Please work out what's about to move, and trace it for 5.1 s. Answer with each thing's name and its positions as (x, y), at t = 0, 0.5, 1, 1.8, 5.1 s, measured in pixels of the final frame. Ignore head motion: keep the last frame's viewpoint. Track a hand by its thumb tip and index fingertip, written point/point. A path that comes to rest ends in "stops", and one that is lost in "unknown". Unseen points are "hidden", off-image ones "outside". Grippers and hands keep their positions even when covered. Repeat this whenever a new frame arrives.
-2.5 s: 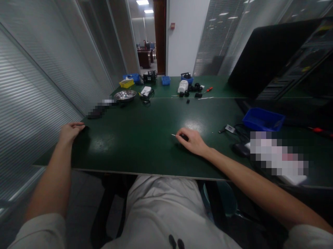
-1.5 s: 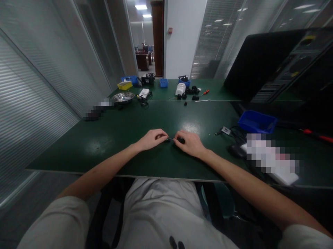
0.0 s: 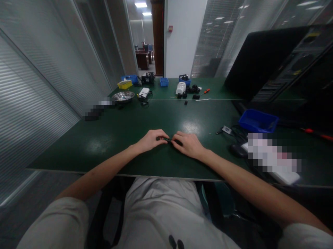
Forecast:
small black plastic part: (169, 141) (168, 140) (168, 141) (164, 138) (72, 131)
left hand: (168, 143)/(169, 140) (165, 140)/(169, 139) (164, 135)/(166, 136) (165, 140)/(167, 138) (72, 129)/(70, 132)

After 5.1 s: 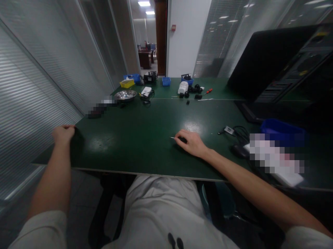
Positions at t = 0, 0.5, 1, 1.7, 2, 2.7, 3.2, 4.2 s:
small black plastic part: (75, 128) hidden hidden (168, 140) (170, 142) stops

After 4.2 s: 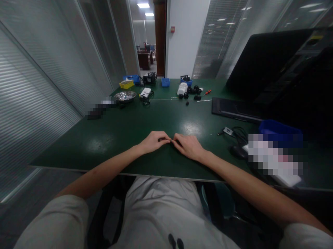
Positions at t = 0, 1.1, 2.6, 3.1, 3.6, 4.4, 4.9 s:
small black plastic part: (171, 142) (168, 142) (79, 127) (75, 128) (75, 128) (74, 126) (148, 132)
left hand: (170, 142)/(171, 142) (168, 137)/(168, 138) (80, 128)/(78, 128) (76, 128)/(75, 128) (75, 127)/(76, 129) (74, 128)/(74, 127) (148, 134)/(151, 132)

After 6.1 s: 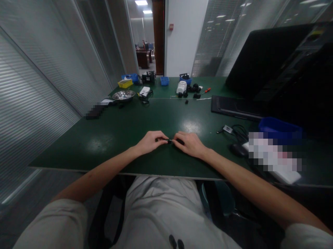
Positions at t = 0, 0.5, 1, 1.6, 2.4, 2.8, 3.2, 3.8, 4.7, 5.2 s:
small black plastic part: (169, 142) (170, 141) (170, 143) (170, 142) (168, 142) (168, 142) (158, 136) (76, 128) stops
left hand: (168, 142)/(168, 141) (167, 142)/(169, 141) (169, 144)/(170, 143) (170, 143)/(170, 142) (164, 136)/(166, 137) (168, 144)/(171, 142) (156, 137)/(160, 134) (78, 129)/(76, 128) (74, 128)/(73, 128) (74, 128)/(73, 127)

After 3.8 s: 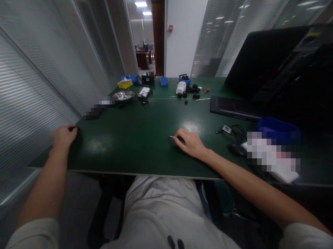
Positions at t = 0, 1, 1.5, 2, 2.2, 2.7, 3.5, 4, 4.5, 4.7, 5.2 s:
small black plastic part: (76, 129) (73, 129) (73, 129) (73, 129) (73, 128) (73, 128) (135, 127) (168, 141) stops
left hand: (77, 129)/(76, 129) (74, 128)/(73, 128) (74, 129)/(72, 127) (75, 129)/(74, 129) (72, 129)/(72, 128) (73, 130)/(73, 127) (135, 130)/(139, 127) (165, 143)/(172, 135) (166, 143)/(170, 138) (167, 143)/(168, 141) (167, 142)/(168, 141)

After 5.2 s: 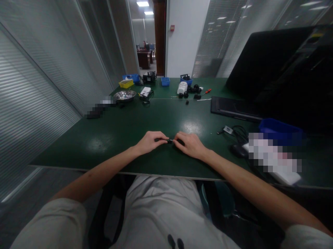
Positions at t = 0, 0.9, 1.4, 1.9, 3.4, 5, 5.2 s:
small black plastic part: (170, 142) (170, 144) (170, 142) (167, 141) hidden hidden (83, 123)

